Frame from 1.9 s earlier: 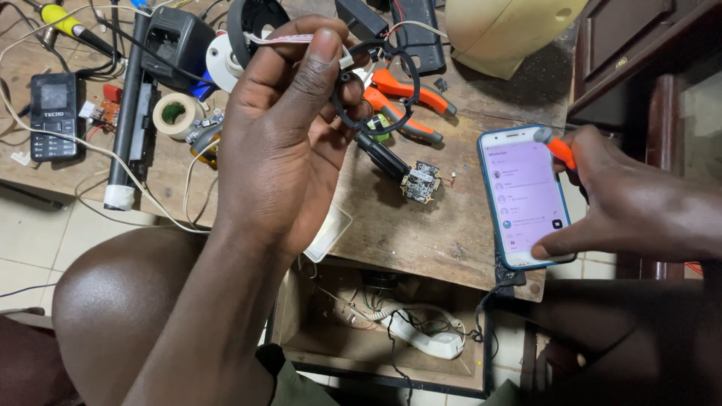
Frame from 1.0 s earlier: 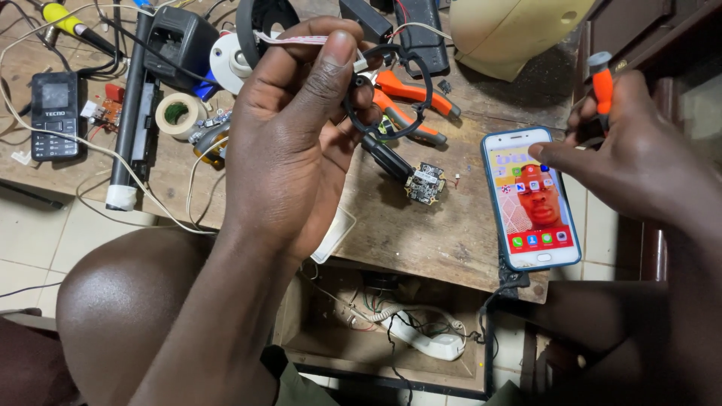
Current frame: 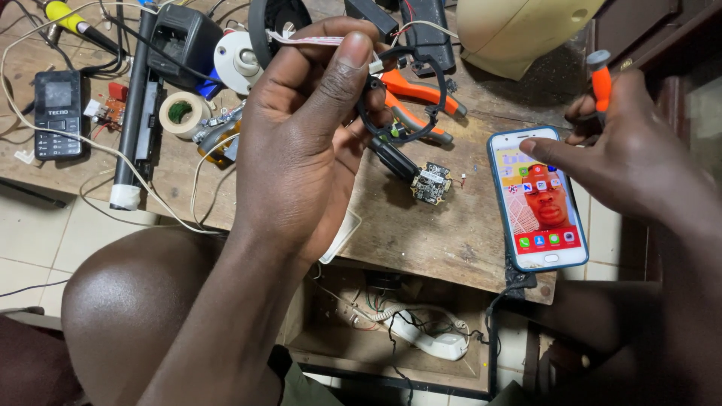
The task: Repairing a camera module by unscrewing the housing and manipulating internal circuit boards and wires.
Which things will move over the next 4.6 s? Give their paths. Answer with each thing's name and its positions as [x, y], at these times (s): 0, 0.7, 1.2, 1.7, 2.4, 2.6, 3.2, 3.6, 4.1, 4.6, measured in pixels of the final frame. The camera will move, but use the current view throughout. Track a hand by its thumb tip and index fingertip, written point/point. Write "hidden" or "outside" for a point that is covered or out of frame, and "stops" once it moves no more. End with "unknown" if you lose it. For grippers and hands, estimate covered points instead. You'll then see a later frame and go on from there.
small orange screwdriver: [602, 104] [593, 111] [539, 134] [374, 155] [380, 183] [382, 191] [390, 228] stops
black plastic ring bracket: [404, 95] [401, 92] [379, 94] [340, 84] [397, 227] [399, 263] [380, 197] [397, 171] [420, 187] [446, 184]
black round LED disc with ribbon cable: [279, 26] [274, 25] [260, 36] [211, 49] [366, 112] [383, 140] [493, 118] [489, 138] [489, 165] [515, 163]
left hand: [361, 52]/[367, 38] [356, 49]/[360, 35] [341, 53]/[347, 40] [300, 48]/[299, 37] [416, 179]/[422, 179] [422, 221]/[425, 227] [395, 166]/[389, 128] [370, 111]/[387, 116] [404, 121]/[423, 135] [482, 178]/[473, 128]
right hand: [533, 149]/[591, 107] [520, 183]/[589, 105] [507, 158]/[525, 147] [397, 174]/[393, 158] [419, 122]/[404, 42] [414, 163]/[376, 109] [491, 92]/[478, 71] [502, 103]/[487, 87] [499, 136]/[485, 114] [514, 129]/[498, 111]

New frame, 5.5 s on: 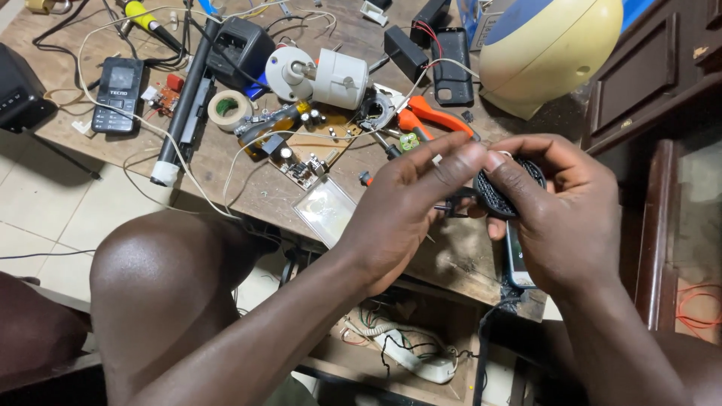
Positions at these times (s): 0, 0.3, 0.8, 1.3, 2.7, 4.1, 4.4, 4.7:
black plastic ring bracket: [457, 201] [455, 195] [439, 217] [443, 216] [427, 164] [442, 158] [432, 157] [436, 158]
black round LED disc with ribbon cable: [508, 186] [502, 191] [511, 180] [491, 163] [391, 131] [391, 131] [390, 125] [395, 121]
small camera circuit board with lens: hidden hidden hidden hidden [453, 161] [473, 151] [513, 131] [501, 141]
left hand: [472, 154]/[477, 137] [459, 156]/[477, 169] [452, 175]/[472, 204] [456, 168]/[498, 207] [402, 136]/[439, 114] [415, 129]/[454, 101] [408, 123]/[454, 101] [417, 123]/[462, 104]
right hand: [488, 155]/[491, 156] [480, 157]/[488, 160] [486, 205]/[500, 144] [485, 179]/[485, 143] [431, 184]/[468, 149] [457, 173]/[496, 149] [510, 159]/[556, 115] [487, 157]/[537, 117]

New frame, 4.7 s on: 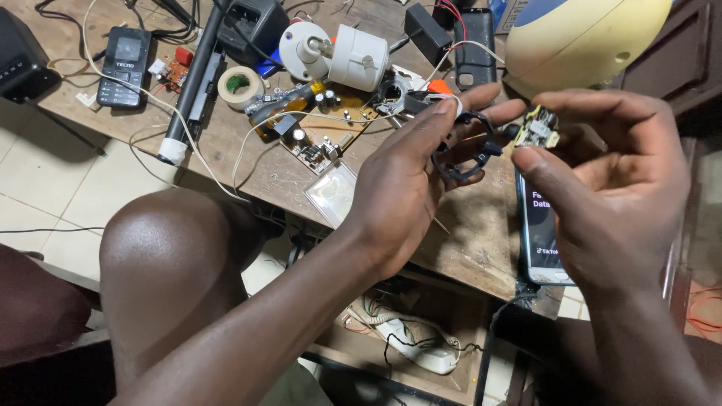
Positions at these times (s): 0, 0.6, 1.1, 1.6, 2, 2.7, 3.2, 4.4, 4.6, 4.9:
black plastic ring bracket: [464, 145] [461, 140] [455, 147] [449, 171] [450, 178] [457, 167] [456, 163] [461, 162] [465, 161] [475, 158]
black round LED disc with ribbon cable: [422, 104] [414, 101] [409, 112] [429, 122] [433, 125] hidden hidden [432, 119] [429, 116] [436, 119]
small camera circuit board with lens: [535, 130] [536, 125] [508, 146] [466, 174] [463, 176] [514, 147] [510, 142] [514, 155] [509, 158] [494, 157]
left hand: [448, 107]/[495, 88] [438, 103]/[490, 83] [438, 112]/[479, 98] [454, 121]/[489, 124] [457, 126]/[496, 130] [455, 125]/[490, 130] [448, 123]/[490, 120] [455, 120]/[497, 120] [452, 123]/[490, 113] [463, 122]/[499, 93]
right hand: [519, 147]/[577, 105] [528, 146]/[565, 100] [505, 165]/[534, 121] [482, 193]/[474, 176] [475, 195]/[466, 179] [499, 162]/[534, 116] [505, 149]/[528, 129] [492, 182]/[532, 136] [486, 177]/[528, 140] [470, 169]/[516, 141]

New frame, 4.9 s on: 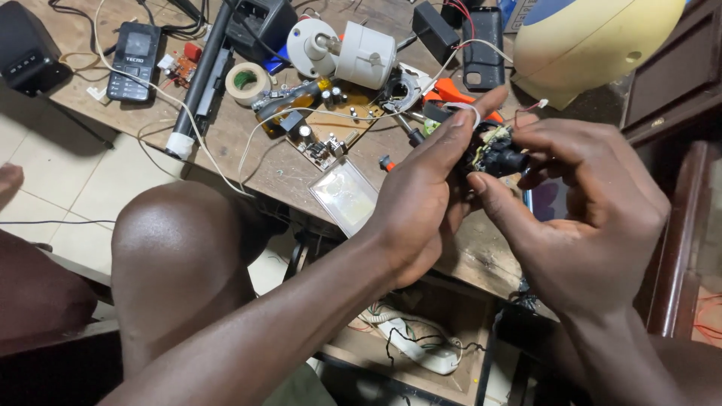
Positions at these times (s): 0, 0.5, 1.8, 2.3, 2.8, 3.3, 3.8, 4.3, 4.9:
black plastic ring bracket: [478, 152] [482, 149] [483, 152] [483, 149] [492, 129] [504, 132] [502, 135] [492, 148] [491, 176]
black round LED disc with ribbon cable: [440, 113] [446, 105] [444, 113] [445, 112] [427, 104] [427, 92] [429, 104] [429, 126] [443, 145]
small camera circuit board with lens: [498, 151] [496, 150] [489, 152] [491, 150] [509, 130] [516, 130] [512, 134] [497, 147] [491, 176]
left hand: [466, 116]/[503, 88] [476, 113]/[520, 80] [462, 110]/[517, 86] [470, 120]/[517, 83] [473, 115]/[507, 75] [490, 125]/[518, 71] [491, 128]/[508, 73] [467, 146]/[487, 116] [477, 172]/[469, 188]
right hand: [473, 164]/[520, 135] [472, 167]/[521, 134] [470, 167]/[509, 143] [469, 159]/[517, 131] [498, 157]/[544, 120] [510, 159]/[552, 124] [477, 165]/[533, 123] [508, 153]/[507, 124] [497, 175]/[484, 156]

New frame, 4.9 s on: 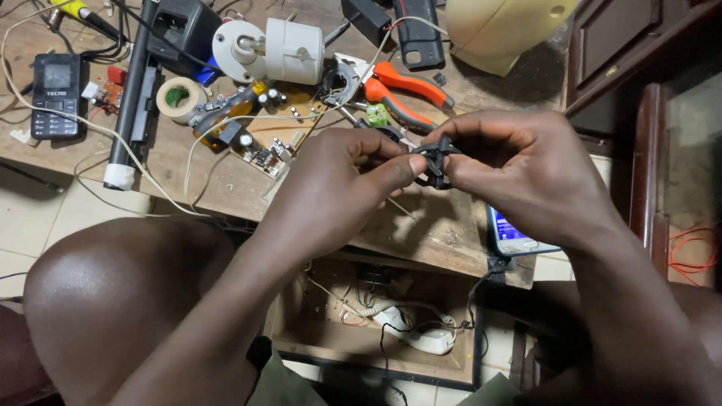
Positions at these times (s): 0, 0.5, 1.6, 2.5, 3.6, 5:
black plastic ring bracket: [438, 161] [440, 176] [443, 186] [455, 180] [450, 179] [452, 158]
black round LED disc with ribbon cable: [384, 138] [392, 163] [397, 168] [404, 190] [397, 199] [400, 196]
small camera circuit board with lens: [438, 161] [438, 177] [440, 187] [452, 181] [450, 179] [452, 159]
left hand: [421, 161]/[418, 177] [398, 148]/[419, 132] [410, 159]/[426, 159] [410, 163]/[436, 144] [427, 159]/[446, 151] [433, 143]/[442, 126]
right hand: [444, 159]/[429, 142] [447, 167]/[435, 155] [446, 179]/[430, 168] [458, 172]/[447, 161] [477, 174]/[455, 155] [477, 135]/[476, 148]

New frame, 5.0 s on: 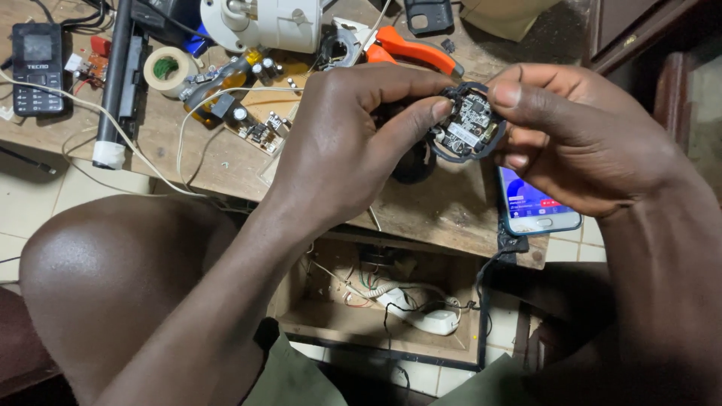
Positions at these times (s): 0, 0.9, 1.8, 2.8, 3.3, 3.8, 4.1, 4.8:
black plastic ring bracket: [467, 122] [352, 142] [348, 119] [351, 116] [366, 119] [372, 121] [374, 117] [375, 112]
black round LED disc with ribbon cable: [412, 161] hidden [379, 119] [379, 119] [395, 135] [421, 117] [427, 109] [435, 115]
small camera circuit board with lens: [467, 123] [360, 142] [351, 117] [354, 116] [369, 117] [374, 121] stops
left hand: [447, 103]/[458, 85] [336, 130]/[341, 99] [341, 127]/[352, 84] [355, 111]/[357, 83] [362, 109]/[373, 88] [389, 141]/[387, 81] [388, 139]/[387, 76] [386, 137]/[392, 77]
right hand: [495, 96]/[493, 112] [336, 162]/[367, 137] [369, 126]/[365, 105] [412, 133]/[404, 64] [411, 132]/[398, 97] [419, 105]/[408, 88] [411, 110]/[413, 92] [415, 120]/[417, 104]

